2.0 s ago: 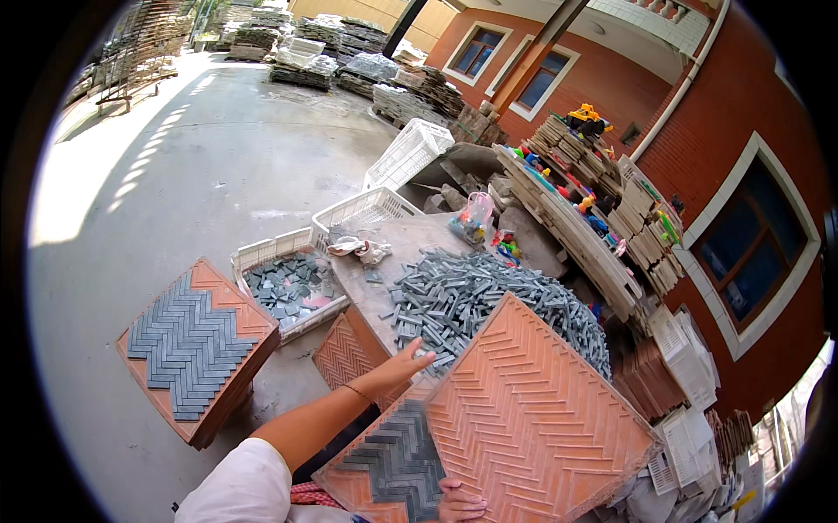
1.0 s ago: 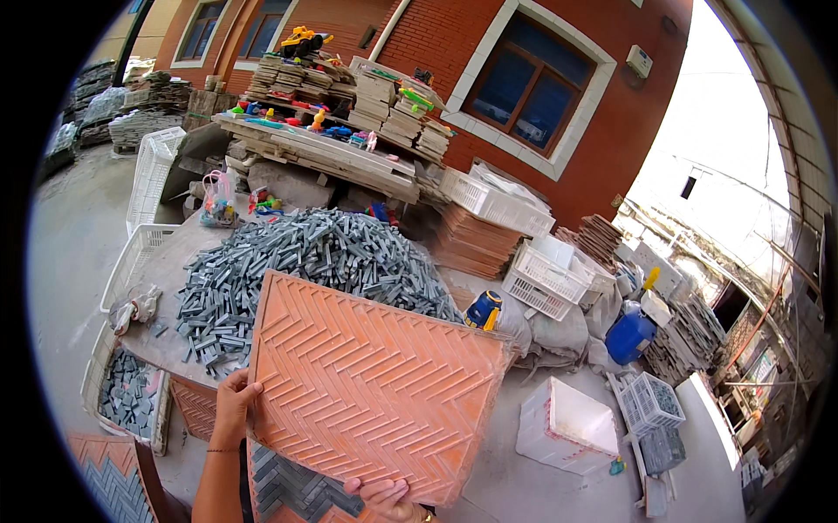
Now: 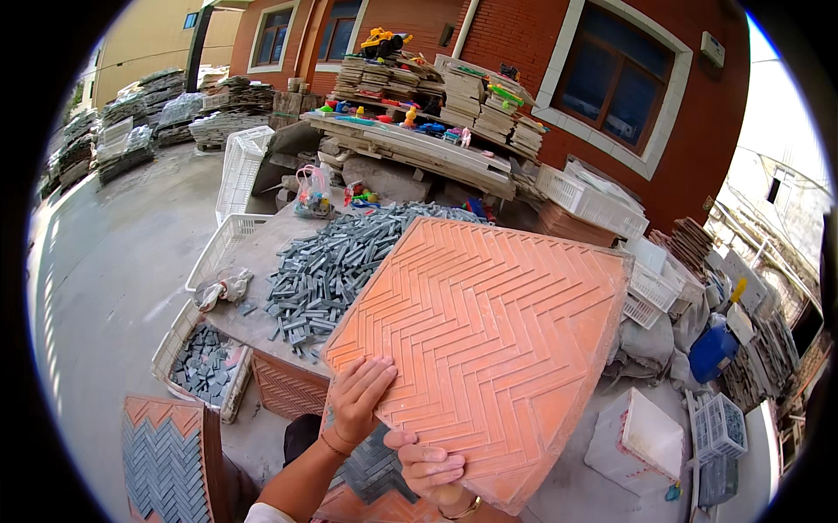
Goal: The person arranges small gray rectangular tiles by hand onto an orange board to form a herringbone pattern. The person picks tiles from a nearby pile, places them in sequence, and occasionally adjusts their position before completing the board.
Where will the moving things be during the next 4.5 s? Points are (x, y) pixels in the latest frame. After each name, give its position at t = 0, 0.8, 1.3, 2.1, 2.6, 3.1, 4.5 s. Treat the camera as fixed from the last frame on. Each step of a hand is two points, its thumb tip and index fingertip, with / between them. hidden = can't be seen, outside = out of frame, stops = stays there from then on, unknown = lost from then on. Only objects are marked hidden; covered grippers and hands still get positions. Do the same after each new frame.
orange herringbone mold board: (482, 350) (397, 459) (410, 452) (394, 446) stops
left hand: (391, 391)/(391, 369) (321, 451)/(332, 455) (336, 443)/(348, 439) (333, 438)/(315, 447) (308, 472)/(297, 453) (333, 503)/(301, 459) (322, 444)/(313, 416)
right hand: (419, 424)/(407, 436) (464, 489)/(461, 477) (477, 472)/(471, 463) (456, 464)/(473, 475) (456, 483)/(469, 459) (449, 500)/(472, 476) (443, 456)/(459, 445)

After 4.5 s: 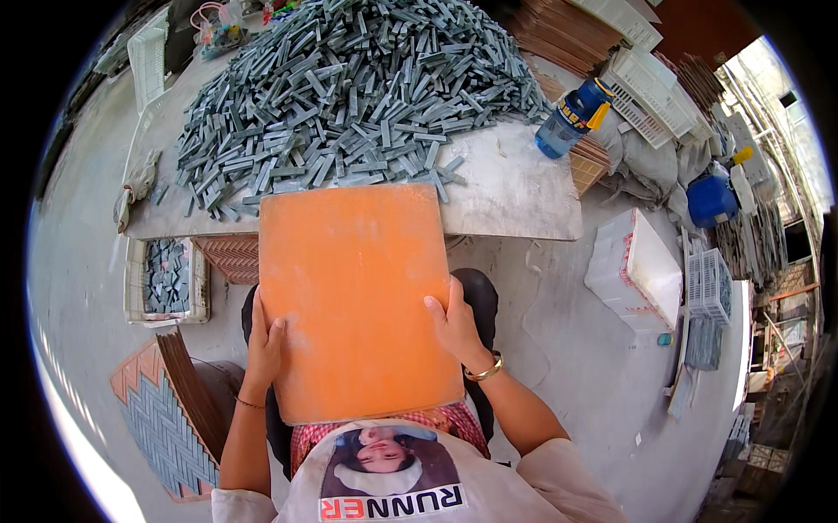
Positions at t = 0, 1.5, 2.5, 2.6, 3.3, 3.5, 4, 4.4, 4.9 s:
orange herringbone mold board: hidden (352, 312) (342, 309) (343, 310) (338, 94) (351, 87) (394, 72) (430, 71) (431, 76)
left hand: (279, 322)/(261, 289) (273, 300)/(279, 279) (317, 409)/(275, 370) (317, 410)/(274, 369) (239, 141)/(216, 116) (278, 161)/(280, 153) (256, 134)/(266, 123) (219, 333)/(221, 321) (253, 357)/(252, 345)
right hand: (425, 303)/(443, 282) (428, 276)/(421, 263) (441, 366)/(453, 334) (443, 366)/(453, 333) (425, 159)/(462, 127) (424, 159)/(430, 151) (475, 124)/(469, 125) (488, 132)/(484, 136) (493, 144)/(501, 147)

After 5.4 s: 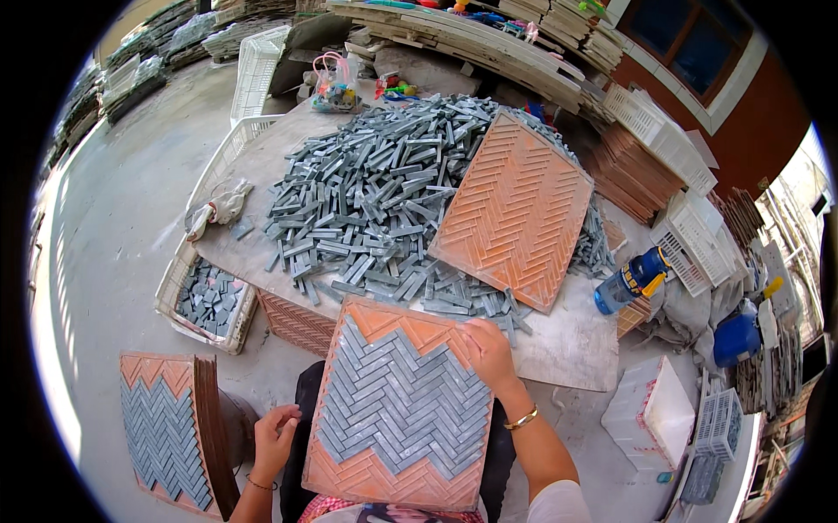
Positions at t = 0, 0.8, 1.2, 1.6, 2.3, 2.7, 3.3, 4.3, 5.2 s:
handful of small gray tiles: hidden hidden hidden hidden hidden hidden (457, 307) (475, 335) (397, 454)
left hand: (293, 420)/(295, 410) (296, 423)/(299, 413) (292, 423)/(295, 414) (293, 423)/(296, 413) (294, 423)/(298, 414) (295, 420)/(300, 412) (298, 419)/(301, 409) (299, 417)/(302, 408) (356, 450)/(373, 437)
right hand: (466, 338)/(461, 328) (413, 332)/(407, 323) (413, 335)/(403, 323) (418, 325)/(409, 315) (387, 331)/(378, 317) (367, 339)/(355, 316) (448, 310)/(441, 304) (458, 330)/(457, 321) (386, 451)/(390, 438)

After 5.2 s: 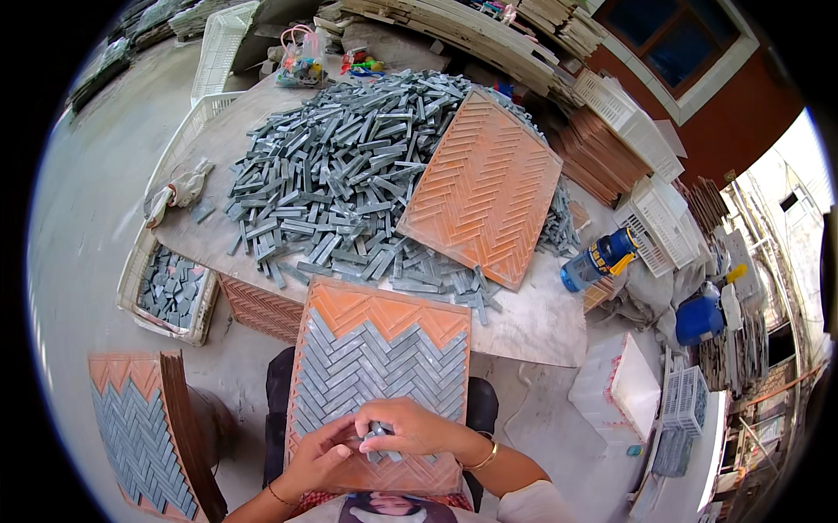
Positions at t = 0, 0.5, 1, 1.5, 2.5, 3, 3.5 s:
handful of small gray tiles: (378, 441) (347, 445) (336, 453) (330, 452) (341, 459) (347, 464) (350, 462)
small gray rectangular tile: hidden hidden hidden (401, 336) (423, 420) (418, 429) (416, 429)
left hand: (336, 440)/(350, 424) (351, 443)/(357, 437) (344, 454)/(343, 444) (340, 453)/(340, 446) (354, 464)/(352, 447) (359, 467)/(356, 460) (362, 467)/(360, 459)
right hand: (367, 439)/(370, 425) (352, 436)/(344, 414) (438, 345)/(434, 335) (413, 331)/(407, 321) (420, 435)/(419, 421) (419, 433)/(417, 432) (413, 444)/(416, 432)

